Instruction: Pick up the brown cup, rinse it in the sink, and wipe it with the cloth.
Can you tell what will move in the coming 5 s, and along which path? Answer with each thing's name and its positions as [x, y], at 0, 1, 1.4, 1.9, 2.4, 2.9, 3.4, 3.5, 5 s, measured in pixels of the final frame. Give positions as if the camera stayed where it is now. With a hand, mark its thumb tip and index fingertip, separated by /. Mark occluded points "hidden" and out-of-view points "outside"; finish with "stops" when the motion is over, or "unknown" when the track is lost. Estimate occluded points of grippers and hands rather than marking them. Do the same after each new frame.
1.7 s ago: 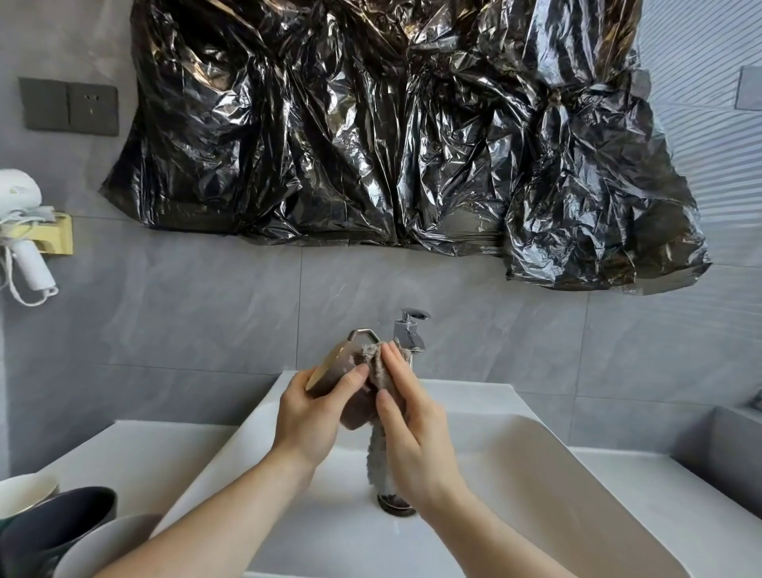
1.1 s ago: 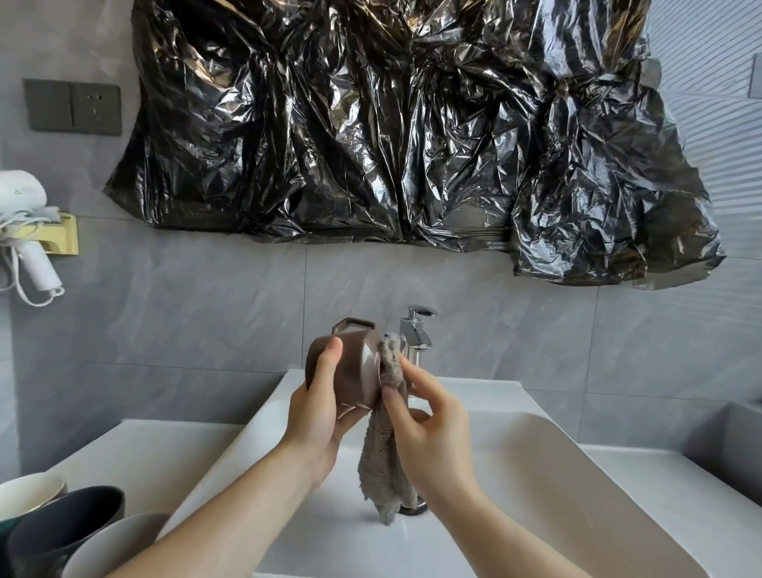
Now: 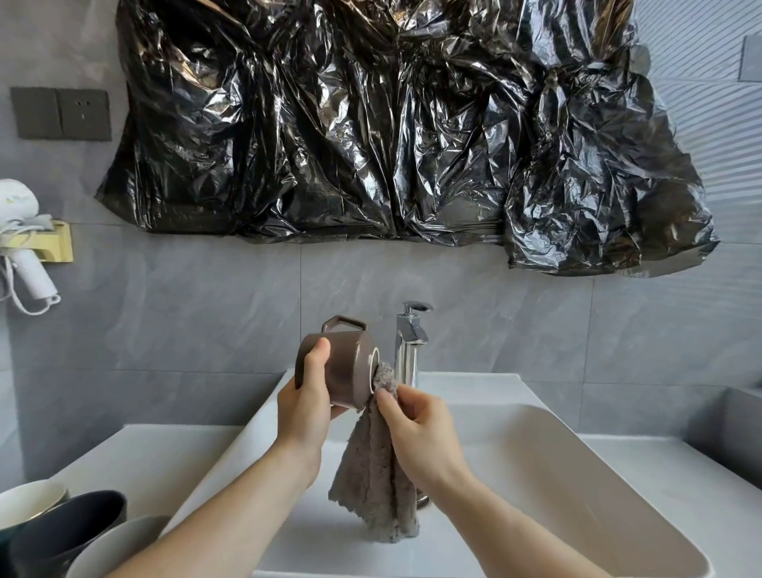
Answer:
brown mug: [341, 369] [347, 375] [349, 378] [385, 387] [349, 371] [373, 399] [385, 414] [381, 408] [386, 415]
gray cloth: [375, 462] [392, 455] [394, 449] [406, 453] [397, 451] [409, 450] [417, 496] [412, 497] [418, 484]
left hand: [326, 343]/[345, 356] [338, 350]/[350, 359] [346, 351]/[353, 357] [404, 417]/[373, 364] [384, 407]/[342, 348] [366, 435]/[387, 358] [363, 441]/[399, 376] [360, 439]/[393, 370] [369, 447]/[401, 376]
right hand: [378, 387]/[388, 420] [385, 387]/[372, 381] [391, 376]/[383, 361] [428, 378]/[401, 379] [401, 397]/[381, 387] [399, 382]/[387, 388] [403, 449]/[393, 459] [409, 462]/[391, 451] [423, 422]/[431, 445]

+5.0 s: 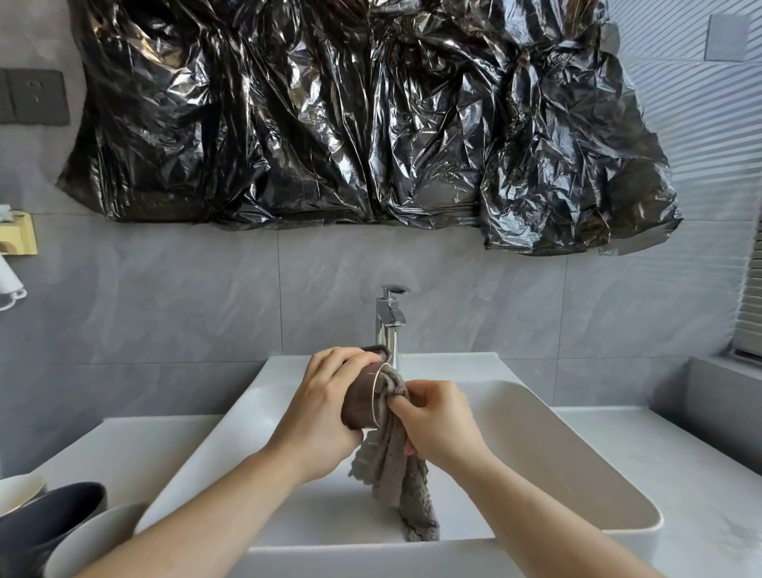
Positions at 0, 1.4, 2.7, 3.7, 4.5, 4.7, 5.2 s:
brown mug: [364, 396] [373, 407] [374, 409] [365, 399] [362, 388] [359, 379] [341, 361]
gray cloth: [395, 459] [401, 465] [398, 471] [402, 440] [404, 450] [409, 432] [448, 396]
left hand: [348, 427]/[378, 357] [358, 435]/[395, 368] [361, 434]/[396, 369] [371, 433]/[385, 361] [357, 427]/[370, 350] [369, 422]/[364, 344] [381, 397]/[338, 329]
right hand: [401, 400]/[407, 422] [389, 417]/[377, 420] [397, 416]/[396, 410] [396, 392]/[389, 389] [402, 409]/[385, 394] [419, 392]/[407, 376] [474, 366]/[467, 345]

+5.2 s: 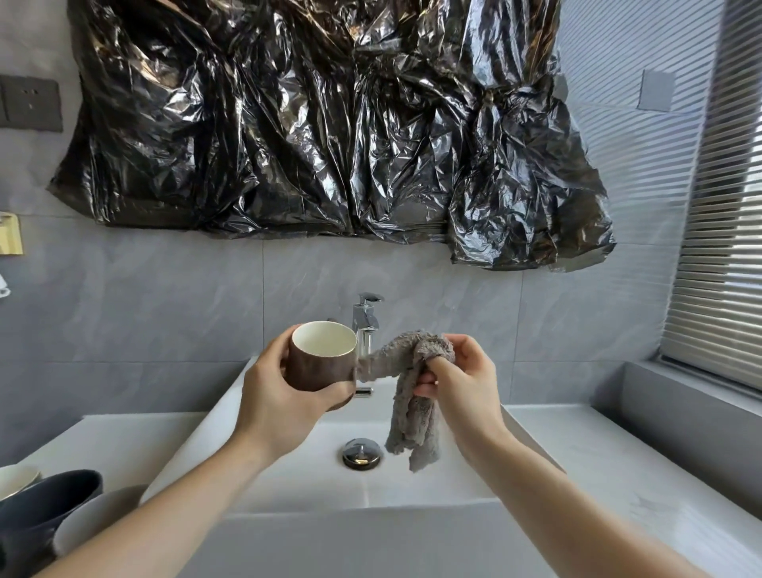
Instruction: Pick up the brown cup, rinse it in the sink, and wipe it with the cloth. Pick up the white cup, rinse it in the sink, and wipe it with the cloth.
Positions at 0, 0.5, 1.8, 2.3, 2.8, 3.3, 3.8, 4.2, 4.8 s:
brown mug: [321, 360] [374, 424] [619, 447] [612, 465] [603, 464] stops
gray cloth: [412, 391] [609, 449] outside outside outside outside outside hidden hidden
white mug: [95, 522] [95, 522] [95, 522] [95, 522] [95, 522] [95, 522] [100, 560] [124, 457] [333, 387]
left hand: [355, 390]/[319, 332] [412, 464]/[376, 384] [658, 472]/[595, 424] [654, 496]/[580, 442] outside/[580, 538] outside [61, 570]/outside [65, 432]/[77, 469] [309, 359]/[307, 368]
right hand: [433, 365]/[427, 348] [636, 403]/[620, 380] outside outside [623, 574]/[603, 550] outside/[290, 538] [306, 564]/[288, 521] [364, 452]/[350, 426] [402, 345]/[401, 328]

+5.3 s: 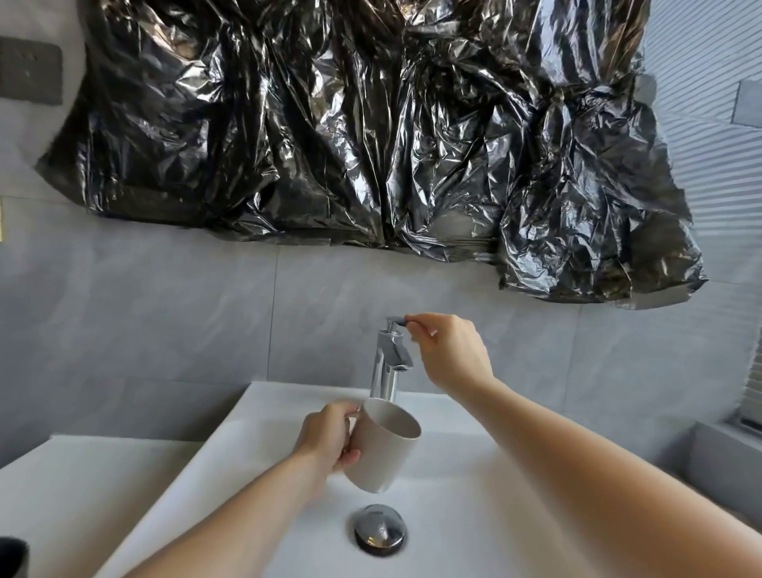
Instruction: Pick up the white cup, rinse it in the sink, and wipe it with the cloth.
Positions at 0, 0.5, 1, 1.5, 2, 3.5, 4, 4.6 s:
white mug: [381, 445] [389, 435] [394, 442] [404, 449] [409, 448] [411, 481] [391, 472] [371, 440]
left hand: [361, 406]/[360, 415] [355, 401]/[356, 412] [369, 406]/[366, 435] [361, 417]/[368, 451] [371, 425]/[368, 465] [366, 473]/[372, 500] [356, 433]/[348, 474] [351, 408]/[328, 440]
right hand: [415, 321]/[403, 319] [417, 309]/[417, 304] [385, 462]/[399, 426] [392, 485]/[409, 426] [408, 489]/[413, 423] [420, 499]/[406, 463] [400, 496]/[387, 447] [366, 478]/[379, 426]

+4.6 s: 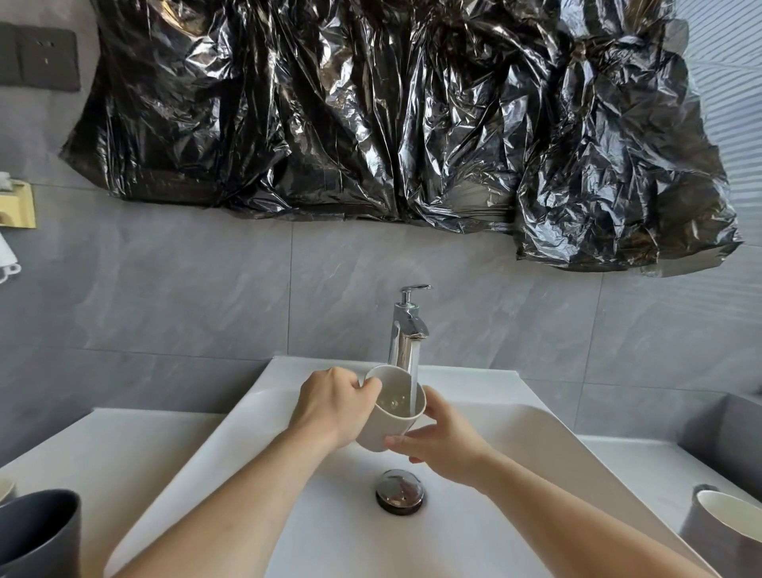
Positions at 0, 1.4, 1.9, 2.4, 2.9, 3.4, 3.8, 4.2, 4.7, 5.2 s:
white mug: [389, 408] [424, 431] [420, 416] [416, 415] [411, 402] [400, 402] [409, 400] [403, 396] [412, 395] [409, 390]
left hand: [368, 377]/[347, 406] [388, 414]/[384, 436] [397, 397]/[388, 427] [373, 383]/[373, 413] [402, 368]/[382, 395] [391, 377]/[391, 399] [388, 394]/[399, 404] [386, 385]/[392, 386] [388, 396]/[399, 391] [393, 386]/[401, 390]
right hand: [385, 443]/[396, 395] [434, 460]/[448, 419] [421, 431]/[430, 402] [418, 400]/[428, 412] [420, 386]/[413, 402] [415, 379]/[402, 399] [419, 386]/[421, 372] [415, 409]/[420, 368] [418, 397]/[426, 384] [417, 425]/[431, 374]

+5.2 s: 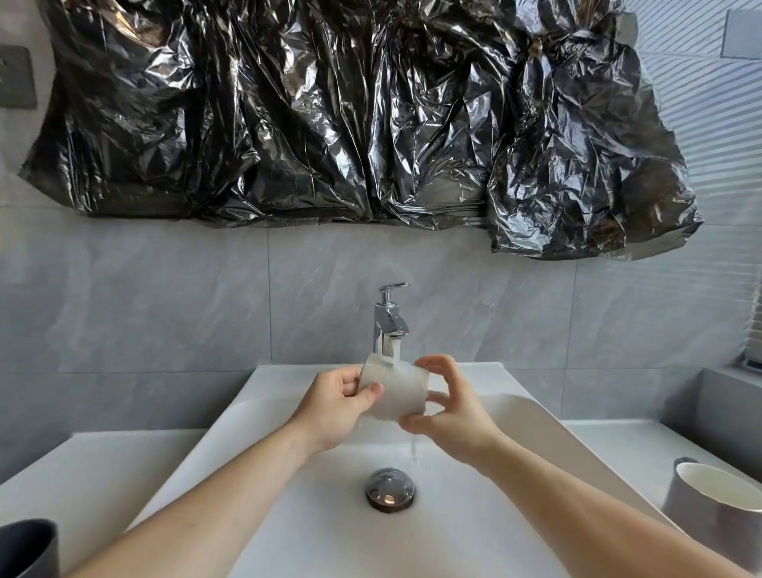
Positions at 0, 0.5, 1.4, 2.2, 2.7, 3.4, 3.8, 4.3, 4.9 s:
white mug: [393, 389] [399, 389] [397, 395] [393, 407] [392, 398] [391, 408] [395, 416] [407, 423] [455, 392]
left hand: [376, 385]/[385, 389] [376, 392]/[387, 390] [375, 393]/[388, 393] [375, 391]/[376, 398] [362, 393]/[382, 402] [349, 401]/[354, 408] [366, 387]/[367, 397] [381, 363]/[380, 335] [414, 316]/[412, 298]
right hand: [402, 423]/[413, 371] [405, 389]/[412, 372] [405, 402]/[408, 379] [398, 400]/[408, 357] [388, 398]/[406, 366] [379, 404]/[401, 358] [392, 408]/[408, 375] [410, 417]/[417, 404] [463, 366]/[476, 392]

